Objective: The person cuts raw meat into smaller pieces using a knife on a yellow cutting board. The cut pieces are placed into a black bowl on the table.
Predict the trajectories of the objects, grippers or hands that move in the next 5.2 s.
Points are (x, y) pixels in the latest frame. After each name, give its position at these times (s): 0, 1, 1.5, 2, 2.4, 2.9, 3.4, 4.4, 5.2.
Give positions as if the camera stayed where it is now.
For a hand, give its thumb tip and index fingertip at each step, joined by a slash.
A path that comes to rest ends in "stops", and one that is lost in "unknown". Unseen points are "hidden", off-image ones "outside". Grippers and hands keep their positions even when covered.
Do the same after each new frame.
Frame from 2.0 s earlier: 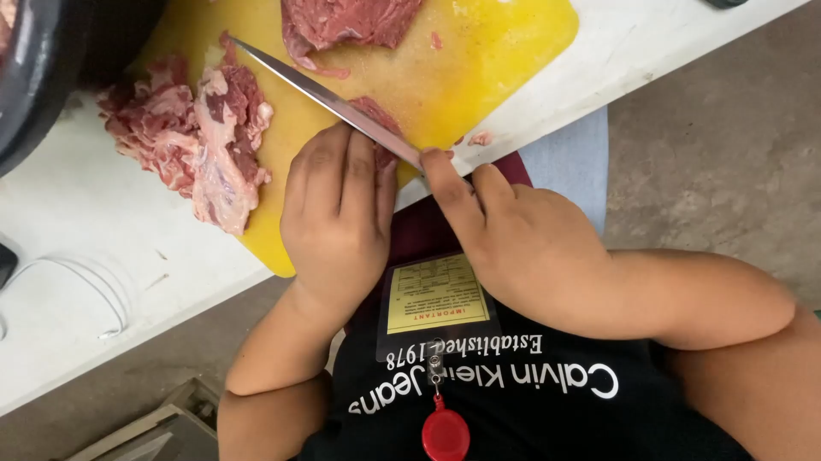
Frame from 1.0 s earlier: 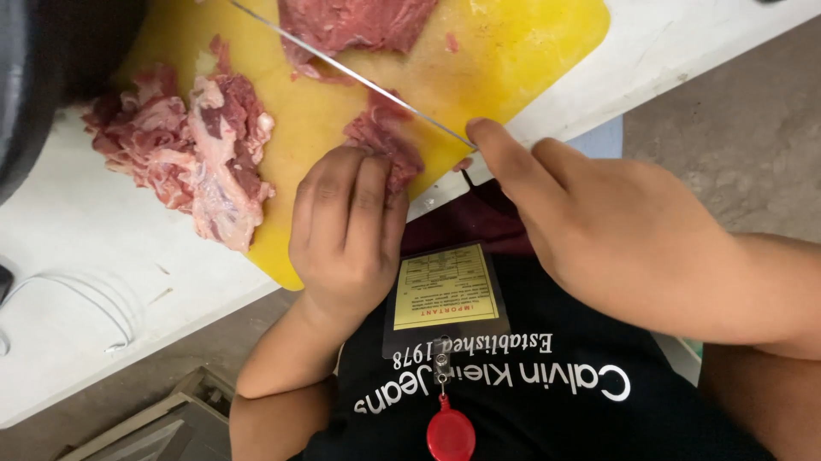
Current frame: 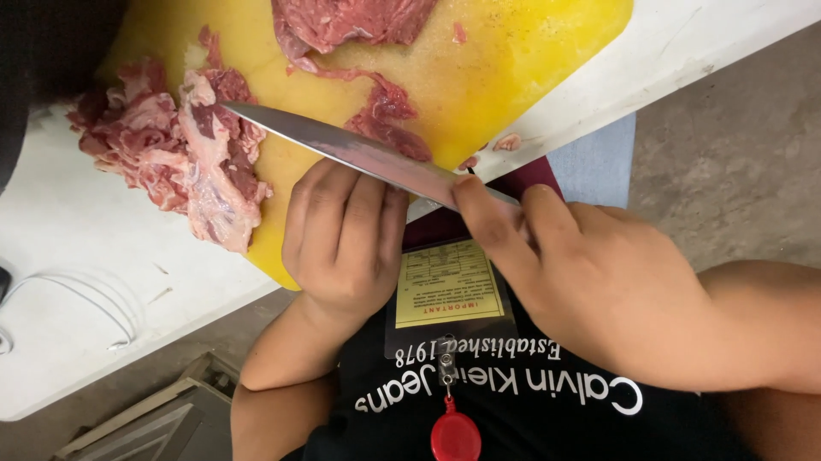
kitchen knife with pink handle: (434, 184) (460, 133) (531, 138) (446, 187) (438, 149) (437, 138) (505, 111) (461, 57) (468, 74)
small piece of red meat: (385, 138) (384, 149) (384, 150) (385, 148) (385, 153) (386, 157) (377, 184) (368, 159) (343, 187)
left hand: (391, 181)/(377, 174) (386, 184)/(382, 167) (383, 181)/(382, 165) (385, 188)/(380, 182) (388, 182)/(384, 172) (388, 191)/(386, 172) (377, 204)/(363, 179) (379, 169)/(361, 148) (354, 197)/(346, 195)
right hand: (530, 227)/(472, 179) (531, 188)/(488, 133) (583, 208)/(557, 135) (562, 240)/(490, 188) (532, 214)/(478, 150) (536, 200)/(471, 123) (550, 165)/(522, 102) (505, 145)/(479, 42) (509, 149)/(469, 62)

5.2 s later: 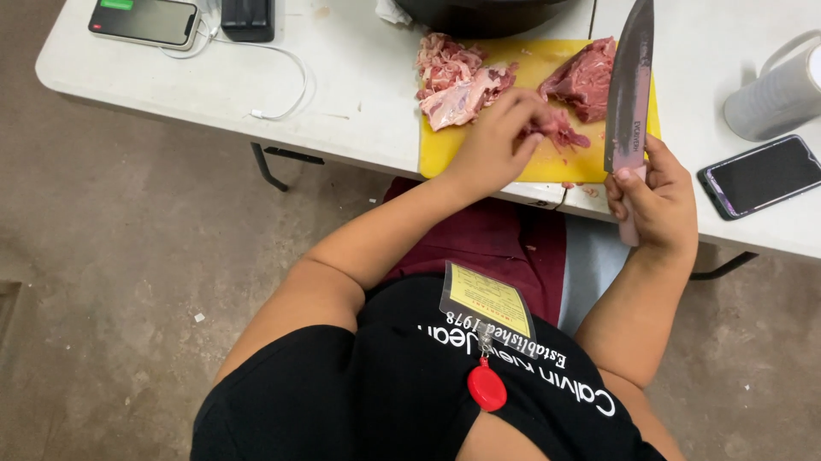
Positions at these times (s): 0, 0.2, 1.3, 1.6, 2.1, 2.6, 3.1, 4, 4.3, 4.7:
kitchen knife with pink handle: (627, 125) (628, 125) (626, 126) (627, 125) (626, 128) (625, 127) (627, 130) (578, 159) (570, 152) (566, 155)
small piece of red meat: (546, 123) (537, 111) (549, 138) (550, 138) (550, 140) (551, 142) (535, 149) (547, 134) stops
left hand: (537, 136)/(547, 125) (536, 129)/(537, 99) (543, 155)/(555, 137) (542, 155)/(555, 139) (543, 157)/(557, 143) (542, 155)/(561, 129) (532, 128)/(557, 110) (535, 146)/(539, 136) stops
right hand: (619, 168)/(623, 129) (619, 168)/(623, 128) (617, 170)/(624, 128) (618, 171)/(624, 127) (617, 171)/(626, 127) (617, 172)/(625, 127) (619, 173)/(625, 135) (581, 187)/(596, 132) (571, 175)/(584, 123) (566, 177)/(584, 126)

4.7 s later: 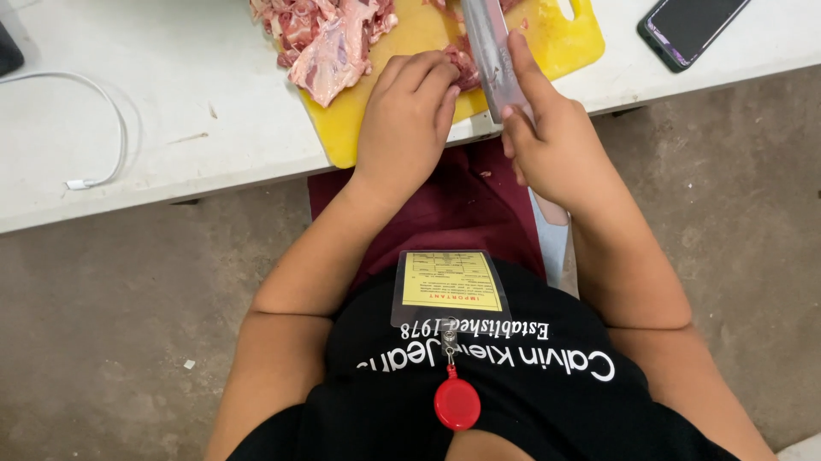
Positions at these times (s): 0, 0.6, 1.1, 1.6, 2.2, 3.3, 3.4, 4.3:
kitchen knife with pink handle: (502, 83) (503, 99) (592, 76) (512, 96) (485, 73) (485, 59) (507, 76) (471, 97)
small piece of red meat: (462, 67) (467, 80) (468, 77) (475, 73) (472, 69) (477, 70) (475, 69) (446, 92)
left hand: (453, 86)/(455, 72) (450, 94)/(457, 69) (434, 87)/(462, 40) (478, 72)/(468, 44) (462, 79)/(466, 70) (463, 79)/(465, 76) (461, 73)/(459, 75) (432, 100)/(434, 105)
right hand: (512, 114)/(511, 35) (514, 132)/(514, 52) (586, 106)/(631, 24) (524, 146)/(526, 72) (543, 150)/(504, 75) (519, 139)/(501, 62) (565, 146)/(523, 75) (543, 160)/(493, 103)

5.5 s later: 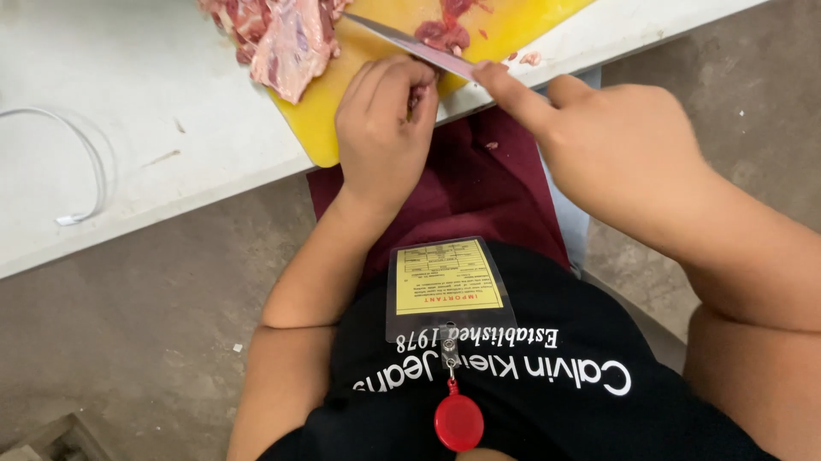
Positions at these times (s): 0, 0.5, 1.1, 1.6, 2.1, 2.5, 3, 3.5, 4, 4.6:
kitchen knife with pink handle: (464, 69) (475, 57) (453, 87) (467, 79) (480, 76) (480, 60) (505, 18) (485, 55) (432, 99) (447, 98)
small piece of red meat: (423, 74) (421, 69) (408, 83) (409, 87) (412, 79) (409, 71) (358, 91) (403, 67) (408, 62) (409, 58)
left hand: (422, 77)/(425, 85) (416, 88)/(420, 94) (405, 90)/(402, 102) (409, 88)/(406, 100) (404, 90)/(401, 102) (394, 94)/(390, 104) (353, 111)/(352, 124) (381, 85)/(378, 89) (381, 93)/(380, 98) (388, 92)/(389, 99)
right hand: (572, 125)/(487, 73) (578, 117)/(497, 59) (550, 137)/(478, 85) (581, 130)/(493, 80) (589, 126)/(501, 72) (548, 100)/(502, 54) (553, 71)/outside (512, 102)/(490, 24) (481, 153)/(462, 102) (520, 157)/(475, 102)

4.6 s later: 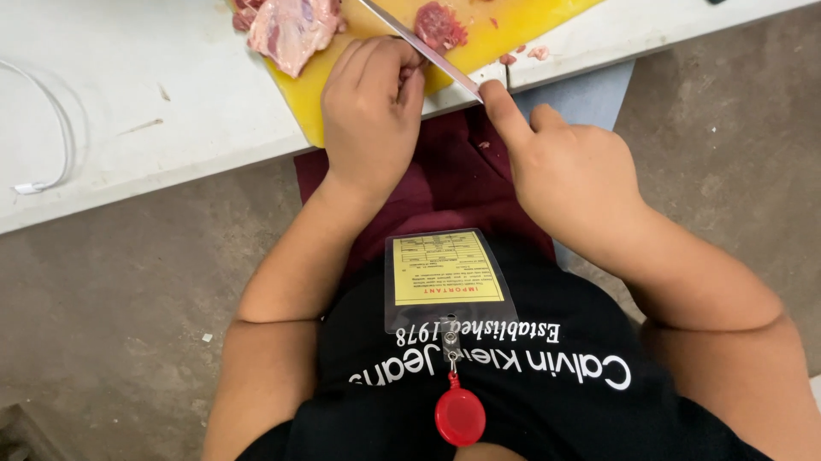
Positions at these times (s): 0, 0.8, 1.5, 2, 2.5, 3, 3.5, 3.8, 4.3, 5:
kitchen knife with pink handle: (464, 81) (478, 68) (518, 77) (542, 52) (463, 69) (477, 66) outside (523, 33) (448, 66) (469, 67)
small piece of red meat: (434, 33) (434, 27) (424, 34) (424, 25) (422, 23) (414, 61) (428, 64) (423, 39) (424, 29) (425, 28)
left hand: (407, 69)/(409, 75) (409, 62)/(409, 68) (400, 64)/(400, 68) (402, 71)/(401, 78) (395, 79)/(401, 78) (385, 87)/(386, 96) (415, 78)/(412, 87) (408, 54)/(407, 55) (394, 58)/(400, 66) (409, 59)/(410, 71)
right hand: (535, 147)/(494, 87) (551, 131)/(506, 72) (605, 151)/(549, 86) (567, 100)/(557, 76) (524, 137)/(489, 65) (568, 134)/(501, 59) (572, 97)/outside (544, 112)/(550, 18) (510, 148)/(477, 66) (536, 133)/(487, 69)

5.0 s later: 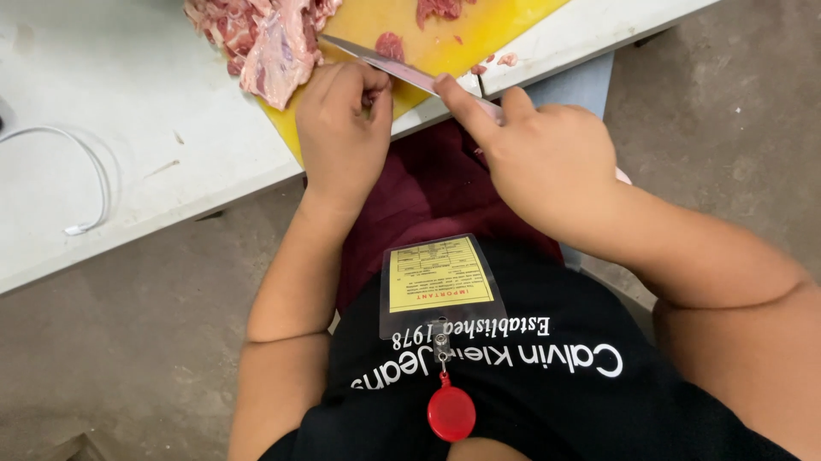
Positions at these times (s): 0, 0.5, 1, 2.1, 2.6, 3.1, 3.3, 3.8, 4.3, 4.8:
kitchen knife with pink handle: (432, 85) (461, 61) (560, 37) outside outside outside outside outside outside outside
small piece of red meat: (386, 56) (388, 66) (425, 22) (416, 27) hidden hidden hidden hidden hidden hidden
tiny pink meat scrap: hidden hidden hidden hidden (348, 132) (348, 132) (341, 118) (306, 51) hidden hidden
left hand: (377, 84)/(377, 95) (368, 90)/(375, 90) (409, 34)/outside (404, 39)/(419, 29) unknown
right hand: (504, 136)/(448, 84) (540, 117)/(481, 57) (605, 98)/(580, 38) outside outside outside outside outside outside outside

